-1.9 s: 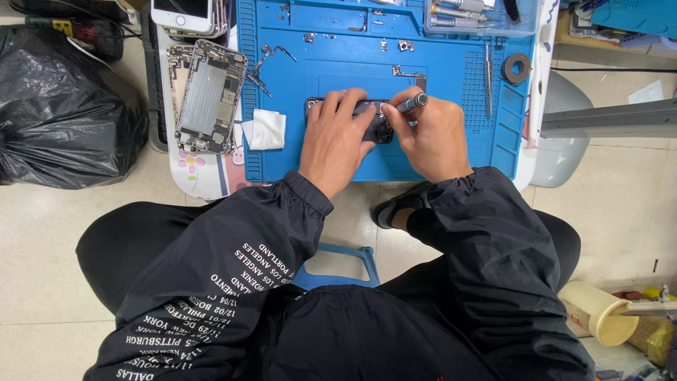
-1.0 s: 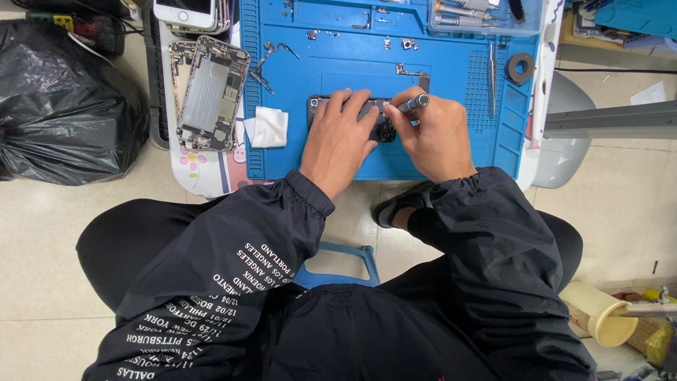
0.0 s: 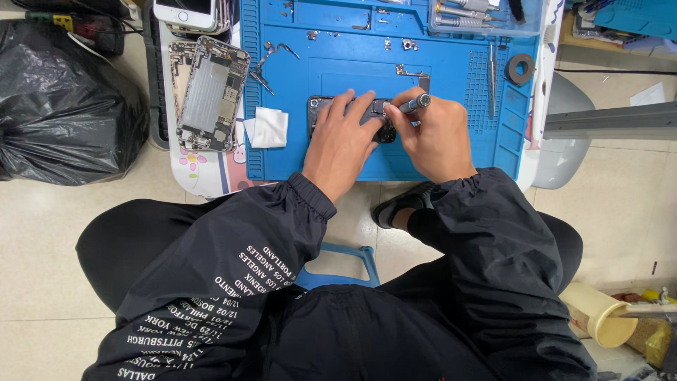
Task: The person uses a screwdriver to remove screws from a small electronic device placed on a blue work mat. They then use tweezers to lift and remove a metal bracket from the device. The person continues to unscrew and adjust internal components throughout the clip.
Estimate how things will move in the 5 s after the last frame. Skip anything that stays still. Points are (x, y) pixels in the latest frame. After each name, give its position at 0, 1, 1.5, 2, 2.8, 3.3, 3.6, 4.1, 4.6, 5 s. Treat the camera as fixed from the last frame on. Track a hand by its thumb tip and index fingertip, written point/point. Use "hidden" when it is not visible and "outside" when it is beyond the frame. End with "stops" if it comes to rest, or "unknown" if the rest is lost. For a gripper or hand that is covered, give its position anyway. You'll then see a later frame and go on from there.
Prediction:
right hand: (391, 106)/(395, 107) (392, 101)/(394, 102) (398, 92)/(414, 93) (413, 101)/(404, 86) (396, 95)/(398, 92) (392, 93)/(396, 87) (397, 93)/(402, 88) (395, 96)/(397, 80) (402, 100)/(398, 85) (393, 102)/(417, 99)

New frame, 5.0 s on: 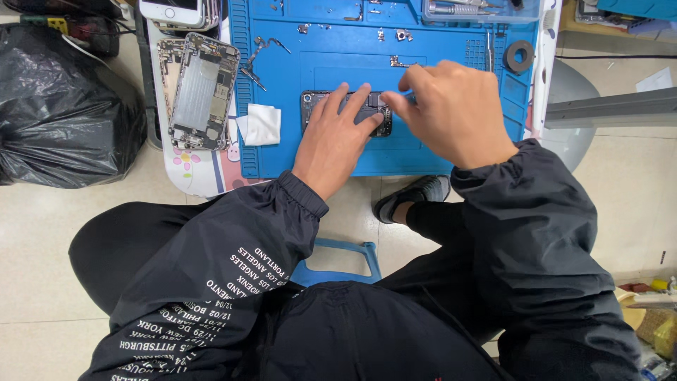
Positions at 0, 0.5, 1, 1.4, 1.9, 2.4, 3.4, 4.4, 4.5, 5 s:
blue precision screwdriver: (414, 94) (416, 95) (418, 96) (433, 92) (434, 84) (391, 115) (382, 105) (378, 108) stops
right hand: (387, 95)/(413, 91) (396, 104)/(406, 105) (403, 97)/(406, 92) (408, 98)/(420, 81) (419, 82)/(409, 89) (392, 118)/(393, 109) (389, 111)/(392, 99) (388, 109)/(392, 108) stops

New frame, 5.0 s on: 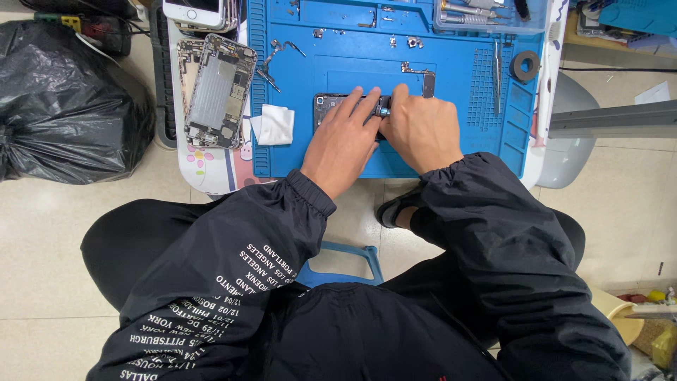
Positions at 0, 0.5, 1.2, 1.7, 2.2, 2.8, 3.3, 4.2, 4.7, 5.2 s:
blue precision screwdriver: (385, 111) (386, 110) (439, 82) (423, 88) (429, 84) (429, 81) (410, 94) (462, 71) (468, 77) (446, 88)
left hand: (374, 140)/(375, 121) (374, 143)/(375, 121) (358, 137)/(385, 115) (362, 136)/(390, 120) (362, 136)/(382, 122) (373, 139)/(384, 118) (393, 107)/(397, 103) (396, 100)/(398, 101) (378, 91)/(376, 89) (374, 84)/(370, 85)
right hand: (399, 112)/(403, 112) (401, 110)/(405, 109) (431, 85)/(434, 94) (419, 91)/(426, 92) (413, 85)/(422, 100) (412, 84)/(418, 99) (402, 100)/(399, 115) (479, 46)/(434, 66) (443, 70)/(443, 79) (426, 92)/(433, 90)

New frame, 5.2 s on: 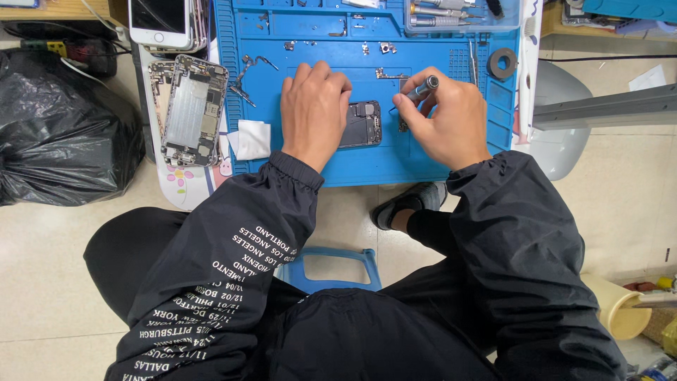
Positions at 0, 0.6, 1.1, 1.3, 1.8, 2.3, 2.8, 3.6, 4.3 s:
blue precision screwdriver: (418, 92) (417, 93) (410, 99) (404, 102) (404, 103) (399, 110) (402, 109) (402, 108) (399, 113)
left hand: (348, 91)/(344, 93) (354, 112)/(346, 106) (360, 151)/(362, 115) (361, 150)/(361, 121) (360, 146)/(361, 123) (360, 145)/(360, 118) (362, 145)/(361, 117) stops
right hand: (398, 97)/(405, 95) (398, 92)/(406, 96) (391, 99)/(401, 97) (386, 103)/(397, 99) (385, 104)/(397, 100) (390, 103)/(394, 97) (388, 104)/(388, 94) (385, 104)/(396, 97) (387, 113)/(396, 101)

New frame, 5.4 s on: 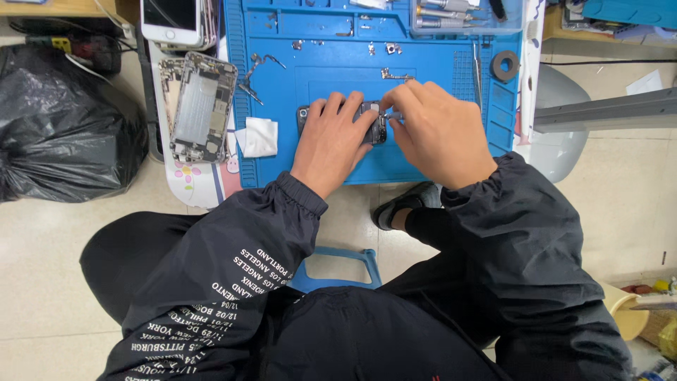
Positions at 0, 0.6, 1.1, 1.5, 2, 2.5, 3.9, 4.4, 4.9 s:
blue precision screwdriver: (397, 115) (407, 107) (401, 112) (404, 114) (401, 114) (408, 111) (503, 119) stops
silver precision screwdriver: hidden hidden hidden hidden hidden hidden (443, 0) (443, 0) outside
right hand: (393, 122)/(390, 108) (397, 108)/(396, 94) (397, 118)/(393, 105) (401, 118)/(396, 113) (393, 115)/(394, 105) (405, 113)/(398, 111) (513, 31)/(510, 31) (457, 1)/outside outside

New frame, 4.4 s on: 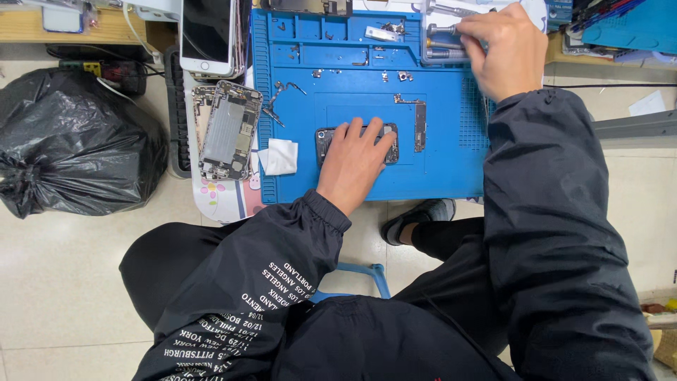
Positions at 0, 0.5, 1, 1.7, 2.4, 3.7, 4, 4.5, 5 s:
silver precision screwdriver: (450, 29) (478, 14) (454, 120) (414, 130) (413, 129) (415, 133) stops
right hand: (465, 33)/(460, 24) (477, 22)/(491, 18) (448, 129)/(473, 99) (409, 138)/(420, 117) (408, 137)/(419, 117) (405, 126)/(417, 131) (405, 133)/(408, 136) (406, 138)/(398, 130) (394, 132)/(410, 125)

